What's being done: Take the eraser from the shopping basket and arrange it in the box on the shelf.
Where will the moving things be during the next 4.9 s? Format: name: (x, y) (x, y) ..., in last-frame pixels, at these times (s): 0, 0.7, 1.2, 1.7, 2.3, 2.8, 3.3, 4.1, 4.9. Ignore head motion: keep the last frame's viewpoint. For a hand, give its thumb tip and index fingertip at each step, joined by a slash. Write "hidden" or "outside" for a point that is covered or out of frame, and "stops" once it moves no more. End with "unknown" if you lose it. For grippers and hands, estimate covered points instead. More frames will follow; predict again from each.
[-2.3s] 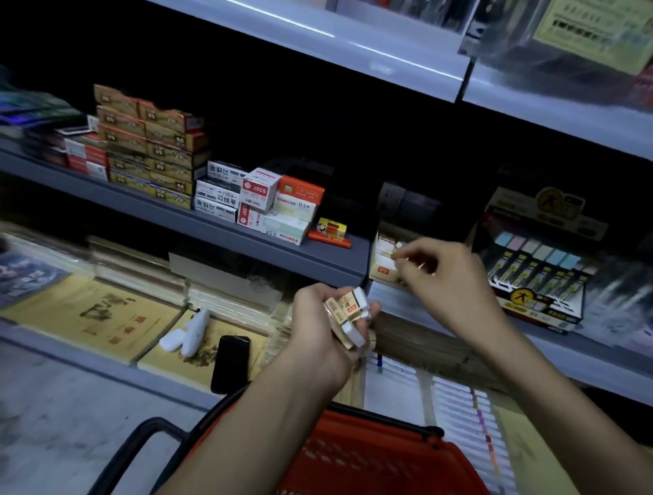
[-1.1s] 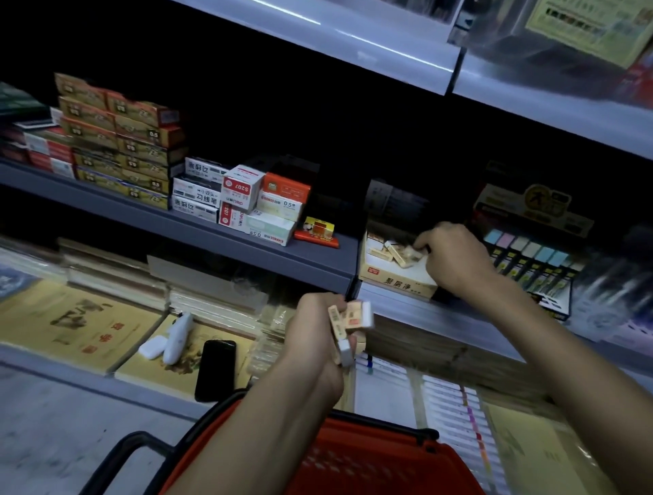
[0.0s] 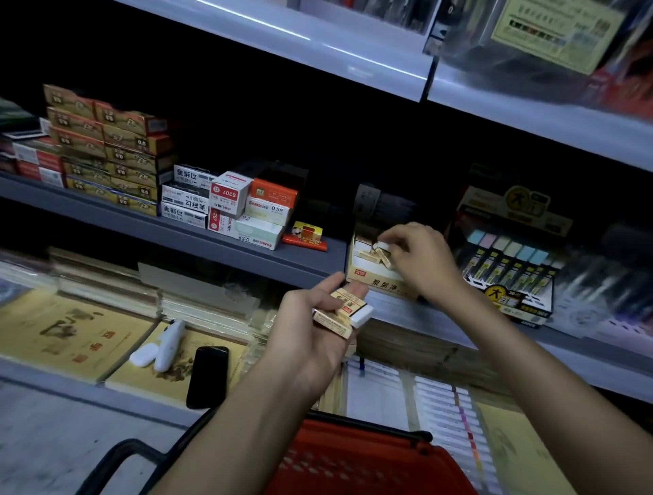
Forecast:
bunch of tan-sleeved erasers: (340, 314) (309, 341) (314, 318) (402, 260) (399, 262) (399, 262) hidden hidden hidden
tan-sleeved white eraser: (352, 306) (368, 255) (367, 242) hidden hidden hidden hidden hidden hidden
left hand: (340, 316)/(349, 286) (308, 284)/(322, 296) (306, 307)/(308, 292) (355, 298)/(347, 280) (369, 343)/(379, 321) outside/(334, 423) outside outside outside
right hand: (397, 246)/(380, 238) (372, 260)/(381, 251) (387, 241)/(372, 236) (406, 262)/(408, 255) (410, 315)/(404, 290) outside/(361, 436) outside outside outside

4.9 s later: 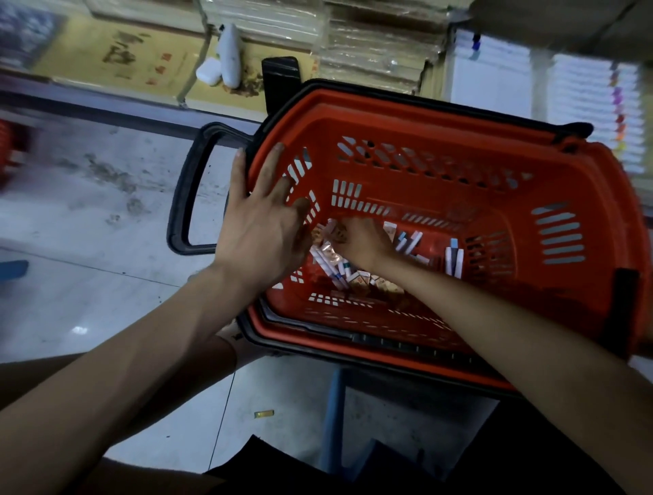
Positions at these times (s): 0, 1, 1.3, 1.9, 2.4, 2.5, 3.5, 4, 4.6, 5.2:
bunch of tan-sleeved erasers: (329, 235) (209, 167) (220, 177) (237, 185) (255, 181) (268, 183) (313, 204) (310, 210) (329, 219) (357, 215)
left hand: (317, 227)/(297, 203) (219, 131)/(232, 131) (234, 143)/(249, 138) (254, 154)/(268, 149) (259, 134)/(280, 141) (262, 123)/(294, 145) (340, 149)/(337, 167) (344, 177)/(340, 176) (359, 169)/(354, 197) (366, 140)/(386, 187)
right hand: (334, 237)/(339, 243) (316, 231)/(326, 234) (309, 241)/(316, 243) (339, 256)/(327, 239) (329, 248)/(322, 228) (332, 238)/(333, 212) (393, 234)/(391, 232) (383, 255)/(381, 221) (419, 274)/(401, 257) (395, 208)/(399, 164)

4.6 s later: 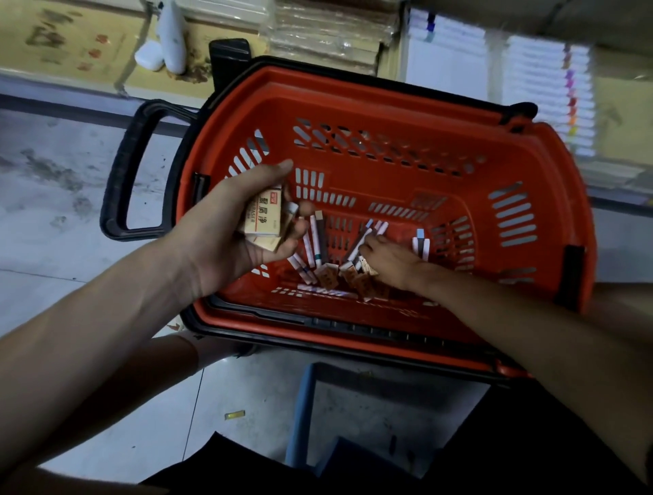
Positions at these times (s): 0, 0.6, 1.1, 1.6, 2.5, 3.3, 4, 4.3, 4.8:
bunch of tan-sleeved erasers: (266, 216) (298, 210) (279, 195) (271, 204) (279, 204) (327, 147) outside outside outside
tan-sleeved white eraser: hidden hidden hidden hidden hidden (480, 59) hidden outside outside
left hand: (296, 161)/(292, 192) (299, 129)/(328, 179) (308, 172)/(321, 151) (288, 196)/(300, 174) (300, 193)/(312, 174) (355, 60)/(368, 102) unknown
right hand: (386, 264)/(367, 248) (335, 202)/(341, 154) (318, 178)/(326, 123) (391, 260)/(389, 259) (383, 285)/(383, 279) (442, 107)/(429, 67) unknown

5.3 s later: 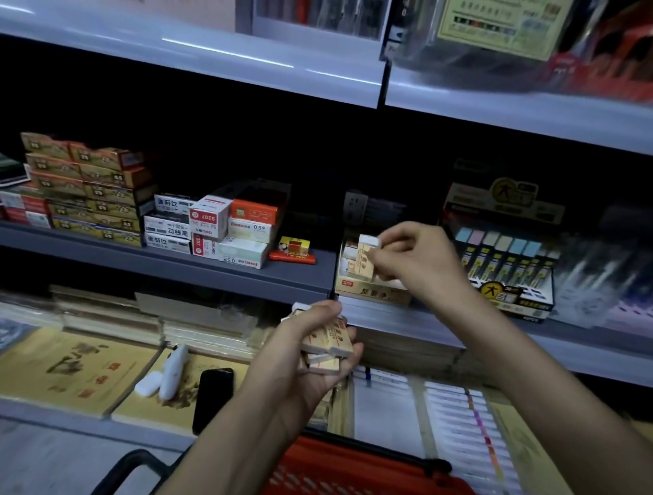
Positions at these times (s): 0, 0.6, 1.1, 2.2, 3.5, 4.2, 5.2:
bunch of tan-sleeved erasers: (325, 339) (324, 333) (339, 345) (343, 345) (335, 343) (323, 344) (309, 353)
tan-sleeved white eraser: (365, 256) (360, 263) (394, 268) (394, 268) hidden hidden hidden
tan-sleeved white eraser: (339, 337) (340, 330) (375, 333) (364, 266) (364, 266) (364, 266) hidden
tan-sleeved white eraser: hidden hidden (336, 320) (358, 315) (354, 310) (392, 274) hidden
tan-sleeved white eraser: hidden hidden hidden hidden hidden (336, 344) (365, 262)
left hand: (350, 308)/(347, 309) (341, 320)/(345, 305) (364, 321)/(369, 323) (389, 316)/(373, 325) (370, 312)/(354, 304) (352, 338)/(337, 313) (322, 332)/(330, 329)
right hand: (371, 256)/(378, 248) (358, 265)/(356, 275) (378, 329)/(383, 314) (373, 311)/(367, 311) (361, 305)/(356, 307) (393, 279)/(384, 279) (372, 262)/(376, 256)

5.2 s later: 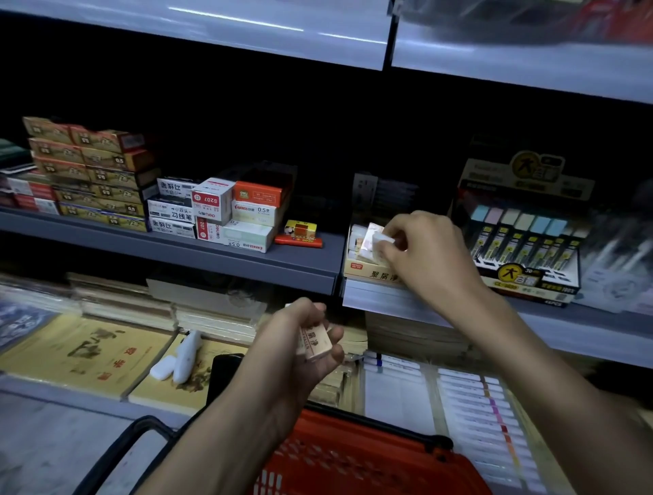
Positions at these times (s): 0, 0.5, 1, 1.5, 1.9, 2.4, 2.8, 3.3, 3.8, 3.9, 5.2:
bunch of tan-sleeved erasers: (313, 337) (299, 316) (314, 341) (321, 321) (348, 301) (405, 252) (403, 262) hidden hidden hidden hidden
tan-sleeved white eraser: (315, 340) (320, 300) (386, 246) (404, 248) (410, 246) stops
left hand: (327, 315)/(336, 312) (326, 295)/(321, 288) (321, 299)/(338, 303) (329, 302)/(327, 286) (352, 284)/(346, 264) (365, 320)/(354, 289) (369, 334)/(372, 304) (348, 442)/(339, 366) outside/(253, 462) outside/(241, 473) outside
right hand: (380, 243)/(384, 238) (374, 229)/(371, 238) (399, 243)/(399, 236) (411, 240)/(399, 233) (354, 308)/(358, 296) (407, 251)/(408, 250) (408, 276)/(402, 255) (375, 431)/(378, 364) outside outside outside

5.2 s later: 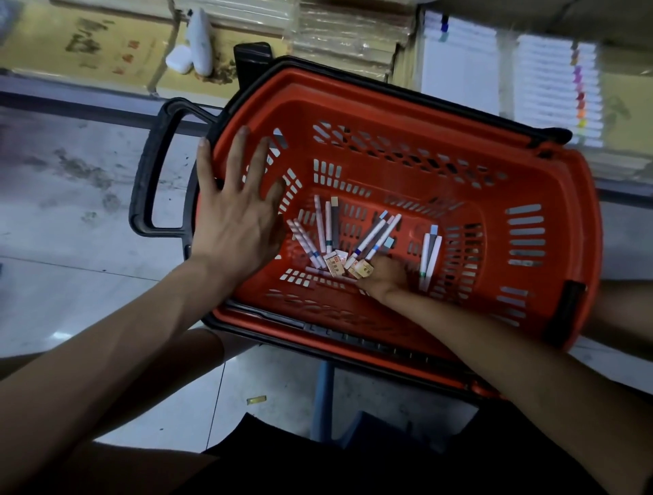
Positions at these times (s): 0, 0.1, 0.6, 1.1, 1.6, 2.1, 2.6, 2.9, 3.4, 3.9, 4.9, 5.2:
bunch of tan-sleeved erasers: (352, 267) (349, 266) (342, 267) (331, 257) (328, 260) (347, 249) (401, 163) (430, 55) outside outside outside outside
left hand: (286, 224)/(273, 178) (288, 225)/(275, 177) (286, 230)/(274, 182) (286, 223)/(275, 178) (287, 225)/(275, 180) (292, 218)/(282, 176) (304, 165)/(294, 128) outside/(394, 1) outside outside outside outside
right hand: (357, 283)/(368, 269) (356, 279)/(364, 265) (353, 276)/(356, 268) (314, 270)/(337, 260) (322, 263)/(340, 256) (339, 253)/(353, 239) (388, 177)/(402, 153) (408, 74)/(424, 45) outside outside outside outside

